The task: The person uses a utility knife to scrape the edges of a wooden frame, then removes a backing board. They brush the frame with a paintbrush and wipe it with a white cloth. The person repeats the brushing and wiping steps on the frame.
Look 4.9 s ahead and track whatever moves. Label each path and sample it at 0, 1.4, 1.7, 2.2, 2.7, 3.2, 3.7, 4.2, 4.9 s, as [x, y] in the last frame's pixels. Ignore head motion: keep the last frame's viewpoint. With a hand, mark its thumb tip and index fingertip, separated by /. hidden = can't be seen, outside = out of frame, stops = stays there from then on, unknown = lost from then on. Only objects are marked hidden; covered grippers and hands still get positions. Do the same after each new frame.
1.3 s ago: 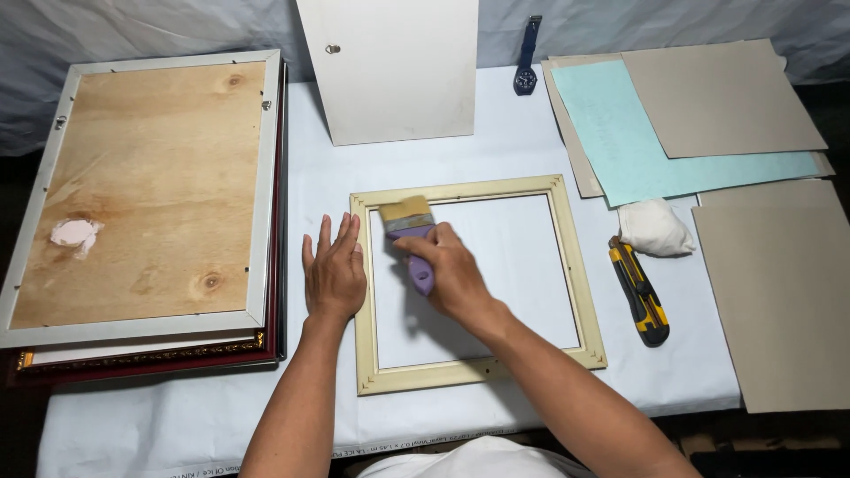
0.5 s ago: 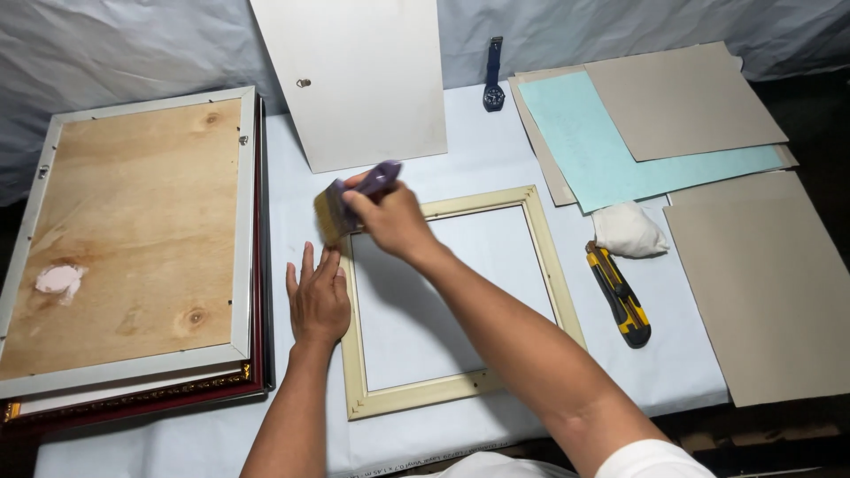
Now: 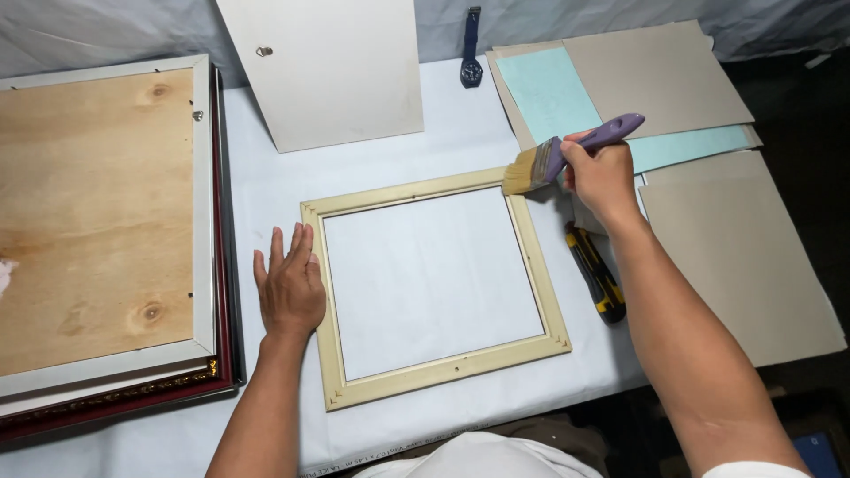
purple-handled paintbrush: [560, 154] [309, 154] [414, 121] [244, 161] [300, 279] [273, 409] [382, 318] [593, 366] [655, 300]
left hand: [309, 256]/[308, 225] [342, 163]/[323, 150] [438, 137]/[420, 136] [261, 167]/[240, 170] [319, 287]/[318, 269] [293, 412]/[285, 403] [286, 293]/[296, 264] [338, 323]/[327, 287] [339, 318]/[327, 284]
right hand: [568, 147]/[566, 147] [487, 229]/[505, 193] [485, 231]/[504, 196] [487, 229]/[503, 195] [486, 227]/[501, 194] [489, 238]/[503, 195] [376, 364]/[366, 343] [575, 368]/[568, 333] [624, 234]/[625, 198]

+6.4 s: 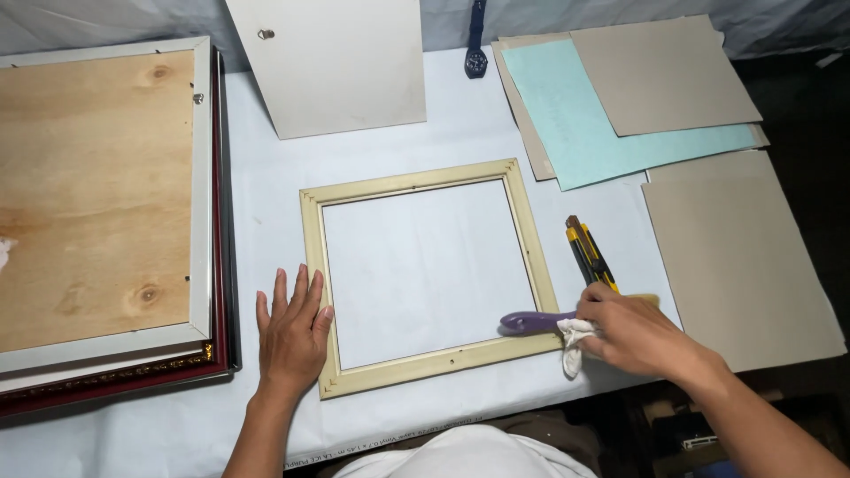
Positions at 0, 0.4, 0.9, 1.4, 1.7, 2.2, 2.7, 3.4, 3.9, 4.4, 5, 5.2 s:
purple-handled paintbrush: [571, 320] [615, 274] stops
white cloth: [575, 340] [615, 269] [479, 218] [407, 205] [329, 221] [486, 200] [372, 238] [334, 276] [503, 255] [375, 300] [363, 284] [333, 213]
left hand: [329, 308]/[320, 274] [328, 305]/[319, 271] [325, 290]/[309, 259] [323, 281]/[309, 252] [317, 283]/[309, 250] stops
right hand: [589, 344]/[588, 333] [616, 260]/[624, 264] [492, 223]/[487, 211] [411, 223]/[424, 198] [336, 241]/[329, 214] [480, 215]/[493, 199] [378, 255]/[375, 246] [339, 317]/[334, 274] [506, 280]/[510, 250] [396, 335]/[380, 288] [371, 304]/[366, 278] [336, 231]/[334, 215]

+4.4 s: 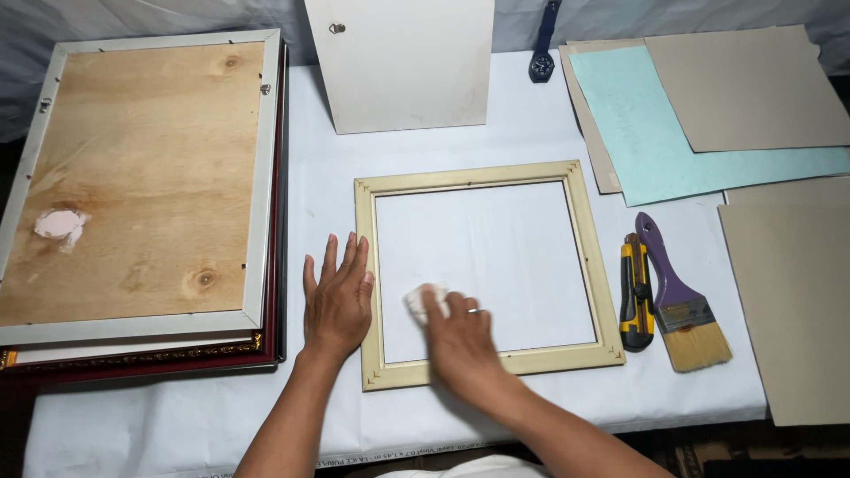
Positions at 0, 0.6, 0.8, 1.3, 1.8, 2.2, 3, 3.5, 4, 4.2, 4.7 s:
white cloth: [424, 300] [414, 283] [388, 210] [405, 348] [386, 206] [551, 194] [554, 204] [385, 236] [515, 227] [392, 267] [548, 219]
right hand: [439, 337]/[426, 289] [417, 304]/[412, 277] [386, 228]/[385, 212] [414, 362]/[398, 361] [387, 221]/[384, 208] [546, 206]/[547, 193] [550, 220]/[552, 204] [381, 257]/[382, 231] [506, 246]/[515, 223] [394, 294]/[391, 267] [536, 236]/[546, 215]

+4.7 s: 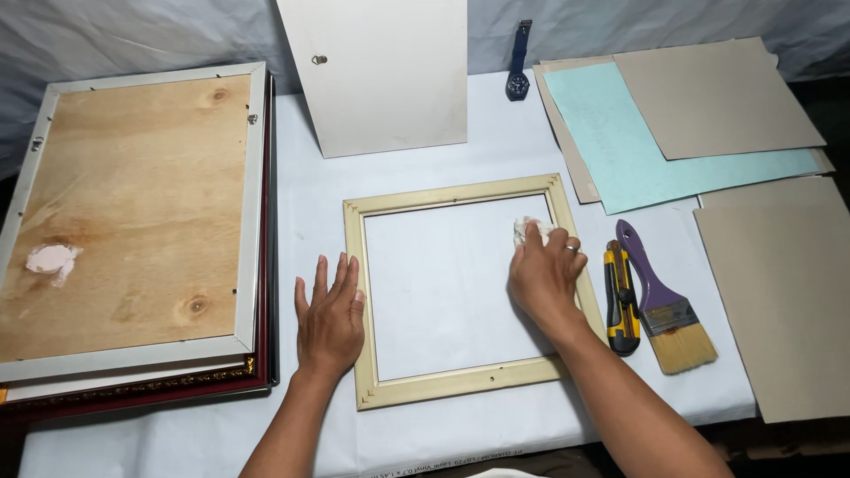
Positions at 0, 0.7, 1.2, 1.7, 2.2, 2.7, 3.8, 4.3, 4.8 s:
white cloth: [531, 231] [534, 205] [562, 333] [412, 361] [542, 327] [408, 338] [537, 276] [373, 294] [478, 246]
right hand: [520, 248]/[529, 227] [530, 221]/[537, 205] [578, 346]/[567, 337] [413, 356]/[415, 361] [560, 333]/[556, 339] [421, 344]/[416, 347] [547, 272]/[535, 258] [380, 298]/[386, 294] [478, 237]/[490, 236]

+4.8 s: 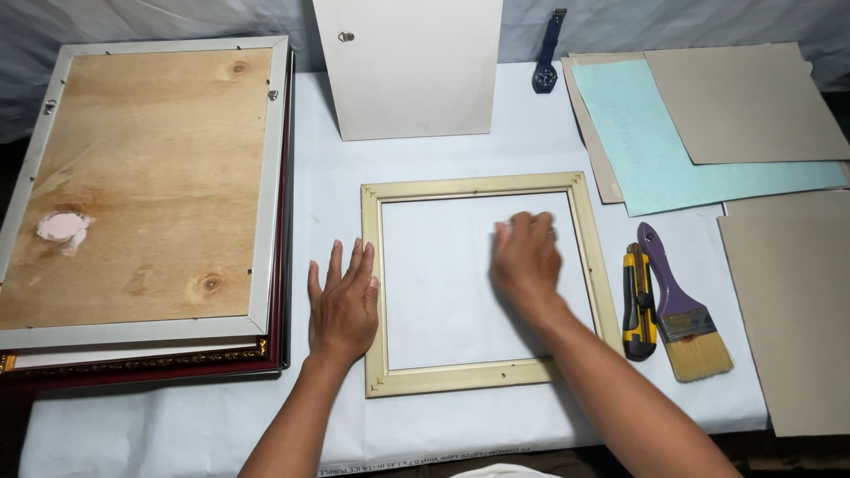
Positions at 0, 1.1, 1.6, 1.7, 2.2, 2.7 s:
white cloth: [499, 236] [381, 213] [393, 293] [394, 239] [537, 213] [477, 275]
left hand: [373, 277]/[371, 245] [371, 275]/[369, 242] [372, 275]/[371, 242] [372, 276]/[370, 243] [376, 276]/[373, 244] [458, 285]/[471, 286]
right hand: [501, 227]/[513, 227] [386, 216]/[388, 213] [395, 294]/[398, 294] [400, 244]/[401, 239] [541, 212]/[541, 204] [490, 288]/[484, 278]

